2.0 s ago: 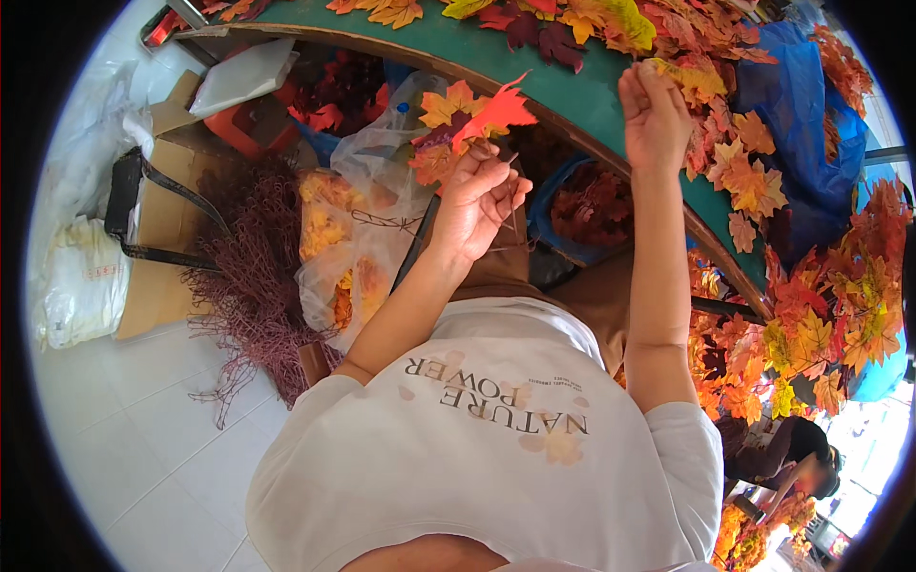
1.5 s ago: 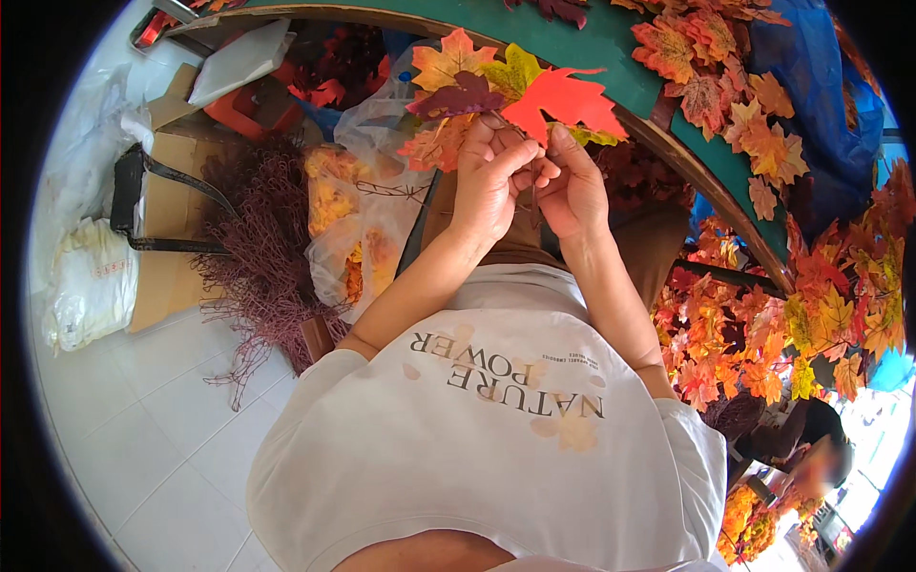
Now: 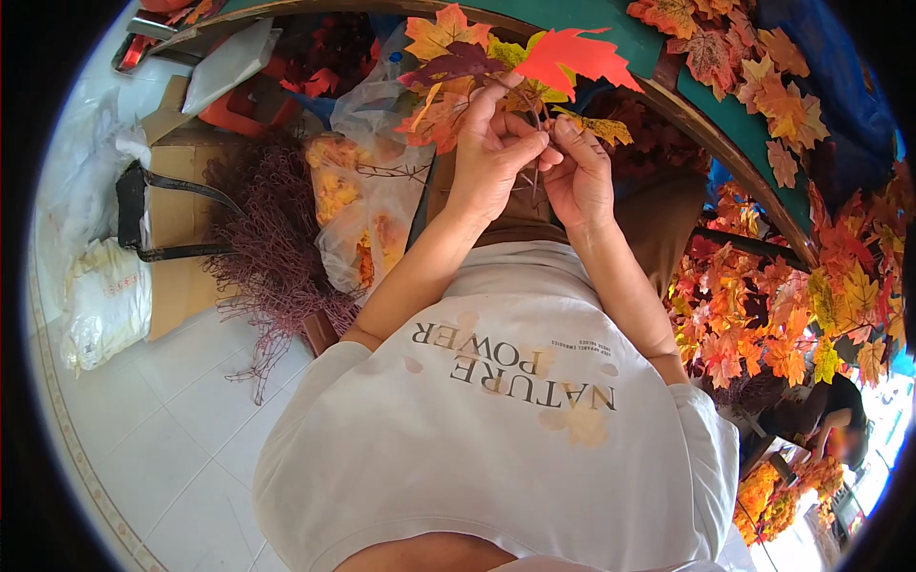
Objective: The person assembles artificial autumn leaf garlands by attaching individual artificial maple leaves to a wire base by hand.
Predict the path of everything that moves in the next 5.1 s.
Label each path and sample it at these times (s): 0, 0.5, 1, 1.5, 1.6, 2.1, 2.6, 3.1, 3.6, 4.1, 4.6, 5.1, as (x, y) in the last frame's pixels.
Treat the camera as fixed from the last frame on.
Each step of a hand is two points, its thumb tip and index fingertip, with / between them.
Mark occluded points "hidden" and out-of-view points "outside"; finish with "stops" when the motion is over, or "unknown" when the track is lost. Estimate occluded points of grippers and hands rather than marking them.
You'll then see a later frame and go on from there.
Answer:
yellow-green leaf sprig: (561, 107) (562, 111) (584, 131) (580, 139) (582, 139) (577, 133) (582, 138) (588, 149) (588, 134) (588, 134) (582, 148) (570, 111)
left hand: (544, 138)/(518, 80) (543, 136)/(518, 82) (544, 134)/(525, 82) (545, 139)/(534, 84) (546, 138)/(534, 83) (547, 138)/(535, 83) (544, 136)/(530, 80) (544, 135)/(533, 87) (548, 138)/(540, 85) (544, 140)/(538, 113) (534, 135)/(533, 90) (536, 132)/(525, 77)
right hand: (568, 122)/(557, 119) (567, 122)/(557, 121) (560, 134)/(562, 122) (566, 133)/(562, 130) (565, 138)/(564, 133) (563, 140)/(564, 133) (561, 136)/(563, 130) (564, 141)/(558, 136) (575, 134)/(574, 122) (559, 136)/(564, 123) (549, 141)/(550, 126) (569, 134)/(555, 119)

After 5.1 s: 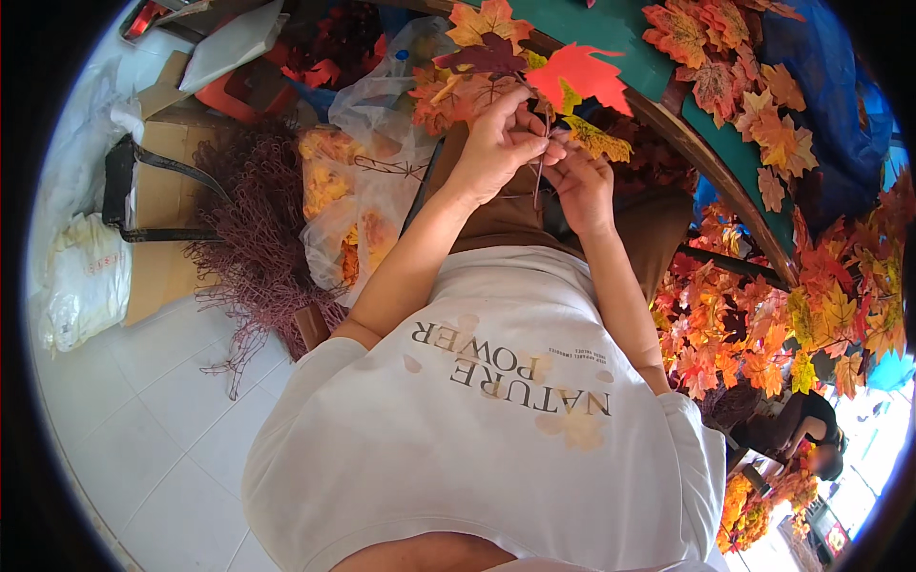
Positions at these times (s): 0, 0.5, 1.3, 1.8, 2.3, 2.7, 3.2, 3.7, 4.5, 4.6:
maple leaf garland on brown wire: (501, 77) (477, 75) (444, 86) (424, 59) (406, 76) (415, 87) (409, 86) (414, 91) (414, 75) (417, 75)
yellow-green leaf sprig: (580, 126) (540, 80) (492, 49) (484, 37) (417, 47) (433, 55) (430, 55) (434, 58) (418, 44) (422, 41)
left hand: (546, 142)/(540, 89) (519, 116)/(518, 100) (513, 123)/(518, 116) (480, 113)/(484, 98) (480, 108)/(484, 97) (492, 112)/(496, 102) (492, 114)/(494, 105) (498, 116)/(500, 106) (509, 122)/(510, 107) (514, 115)/(515, 98)
right hand: (575, 147)/(563, 132) (558, 149)/(548, 140) (533, 118)/(521, 100) outside outside outside outside outside outside (728, 1)/outside

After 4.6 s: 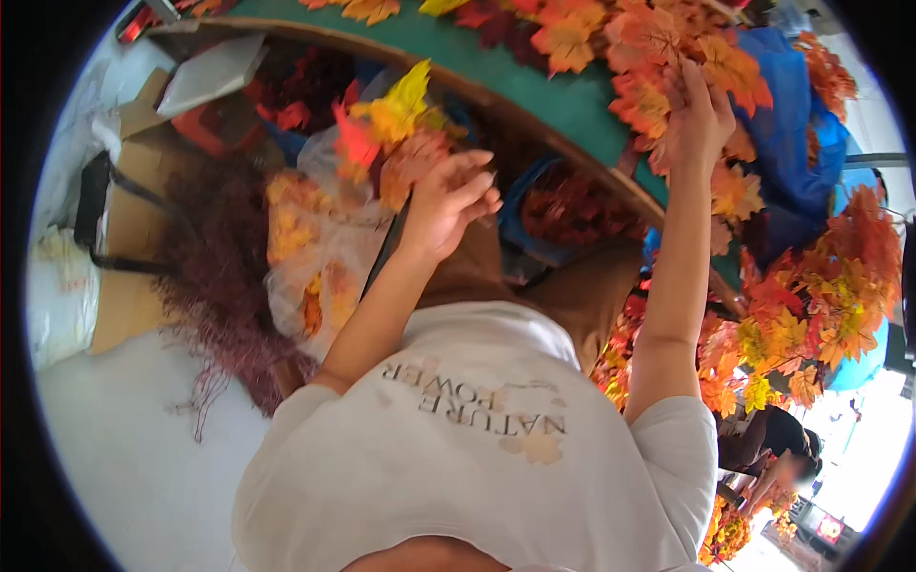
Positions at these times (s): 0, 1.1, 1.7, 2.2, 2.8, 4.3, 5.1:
maple leaf garland on brown wire: (394, 139) (415, 152) (420, 151) (419, 150) (417, 150) (410, 160) (412, 158)
yellow-green leaf sprig: (401, 104) (425, 109) (446, 100) (438, 105) (460, 106) (422, 117) (426, 124)
salmon and orange leaf sprig: (697, 57) (517, 164) (521, 166) (534, 171) (534, 178) (464, 155) (475, 165)
left hand: (481, 182)/(482, 165) (509, 192)/(498, 174) (510, 197)/(502, 174) (508, 196)/(505, 172) (511, 201)/(510, 177) (480, 187)/(485, 168) (492, 195)/(500, 176)
right hand: (686, 68)/(679, 65) (528, 186)/(526, 176) (528, 189)/(527, 181) (526, 195)/(524, 186) (523, 200)/(518, 197) (689, 161)/(691, 156) (617, 43)/(616, 33)

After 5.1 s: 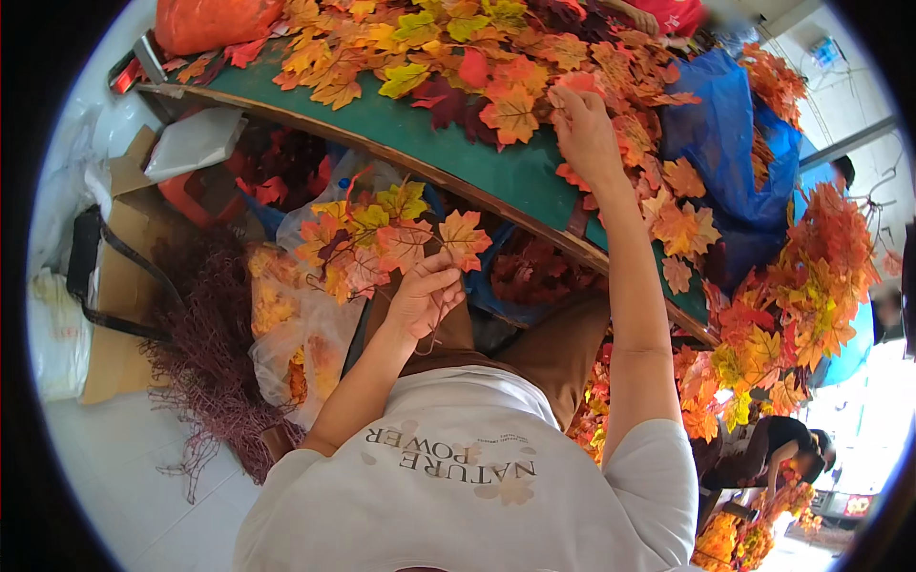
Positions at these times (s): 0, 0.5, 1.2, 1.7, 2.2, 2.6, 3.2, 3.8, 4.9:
maple leaf garland on brown wire: (379, 240) (373, 243) (393, 239) (386, 239) (384, 247) (390, 237) (385, 246) (386, 248) (402, 247)
yellow-green leaf sprig: (389, 207) (390, 211) (408, 206) (404, 204) (403, 211) (405, 202) (403, 208) (405, 210) (413, 204)
salmon and orange leaf sprig: (437, 243) (438, 245) (448, 245) (446, 242) (446, 250) (437, 231) (424, 241) (428, 243) (418, 251)
red and dark purple leaf sprig: (452, 107) (445, 99) (538, 32) (545, 28) (548, 62) (534, 209) (497, 244) (497, 246) (494, 263)
left hand: (454, 270)/(460, 251) (456, 273)/(457, 265) (459, 278)/(462, 263) (458, 271)/(461, 257) (461, 279)/(462, 271) (471, 266)/(465, 234) (472, 277)/(465, 240) (475, 280)/(470, 244) (464, 273)/(468, 257)
right hand: (560, 109)/(558, 99) (463, 84)/(467, 81) (546, 39)/(535, 40) (562, 43)/(562, 41) (588, 75)/(588, 77) (525, 225)/(520, 221) (491, 260)/(486, 253) (489, 266)/(490, 251) (497, 284)/(496, 270)

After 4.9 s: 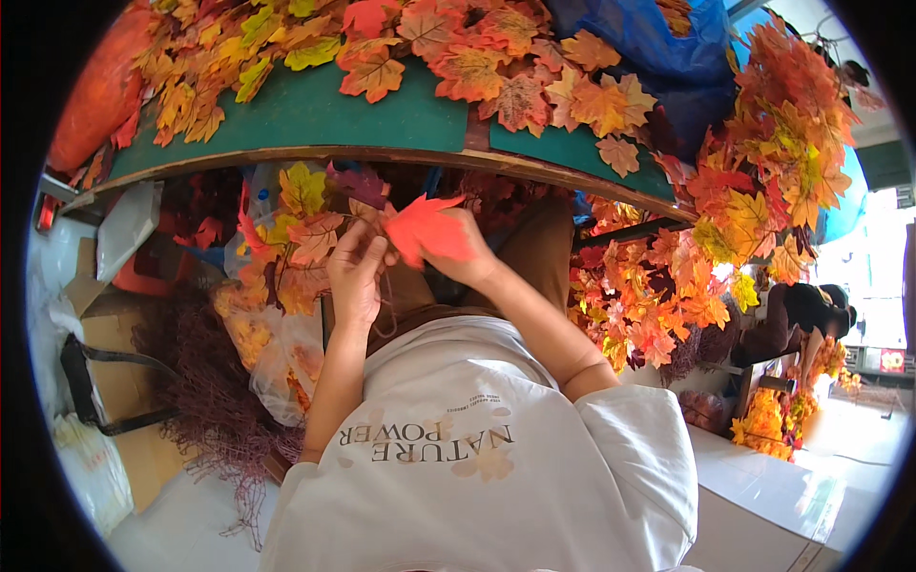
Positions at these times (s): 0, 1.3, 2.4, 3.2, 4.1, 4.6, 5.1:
maple leaf garland on brown wire: (303, 240) (295, 251) (283, 264) (332, 252) (329, 254) (334, 246) (335, 249)
yellow-green leaf sprig: (296, 194) (295, 217) (269, 230) (320, 221) (319, 212) stops
red and dark purple leaf sprig: (401, 214) (332, 218) (295, 247) (343, 245) (347, 254) (357, 249) (354, 249)
tan-orange leaf sprig: (580, 69) (578, 71) (367, 213) (459, 193) (449, 218) (442, 220) (442, 224)
left hand: (379, 236)/(378, 219) (371, 243)/(373, 222) (357, 239)/(362, 205) (432, 263)/(428, 220) (435, 264)/(379, 213) stops
right hand: (407, 236)/(402, 222) (604, 84)/(606, 70) (407, 242)/(399, 229) (471, 214)/(459, 206) (468, 224)/(460, 218) (456, 237)/(447, 237) (453, 243)/(445, 242)

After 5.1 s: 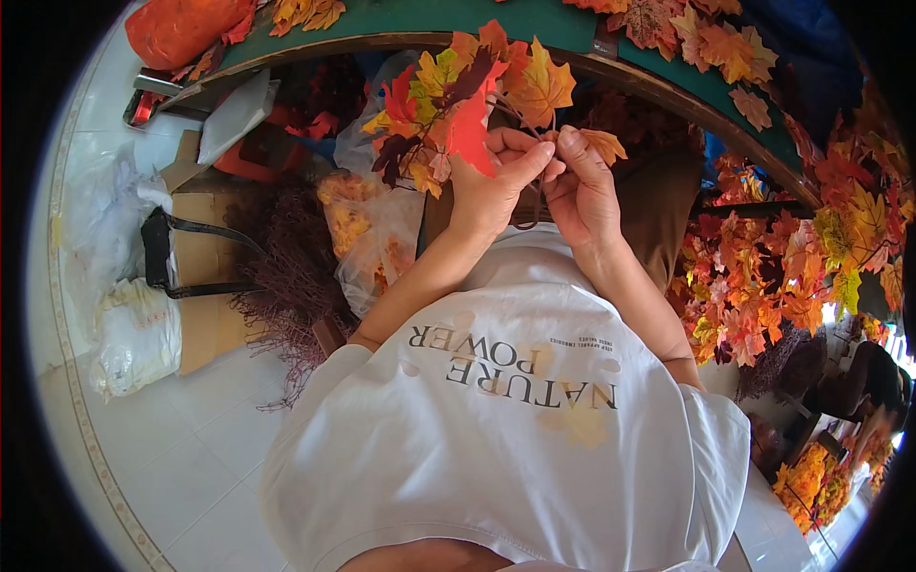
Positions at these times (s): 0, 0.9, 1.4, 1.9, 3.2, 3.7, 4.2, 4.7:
maple leaf garland on brown wire: (447, 114) (400, 117) (398, 145) (388, 139) (387, 136) (400, 134) (399, 126) (402, 126)
red and dark purple leaf sprig: (467, 117) (396, 89) (378, 130) (354, 127) (376, 100) (396, 94) (391, 96) (387, 95)
tan-orange leaf sprig: (563, 112) (490, 78) (444, 76) (420, 75) (434, 68) (454, 69) stops
left hand: (543, 146)/(496, 91) (480, 101)/(454, 85) (450, 99)/(477, 93) (464, 100)/(468, 99) (485, 110)/(477, 107) (500, 116)/(492, 113) (493, 116)/(488, 114) (489, 116)/(485, 113)
right hand: (571, 134)/(564, 131) (524, 152)/(510, 132) (513, 114)/(500, 102) (499, 119)/(485, 107) outside outside outside outside

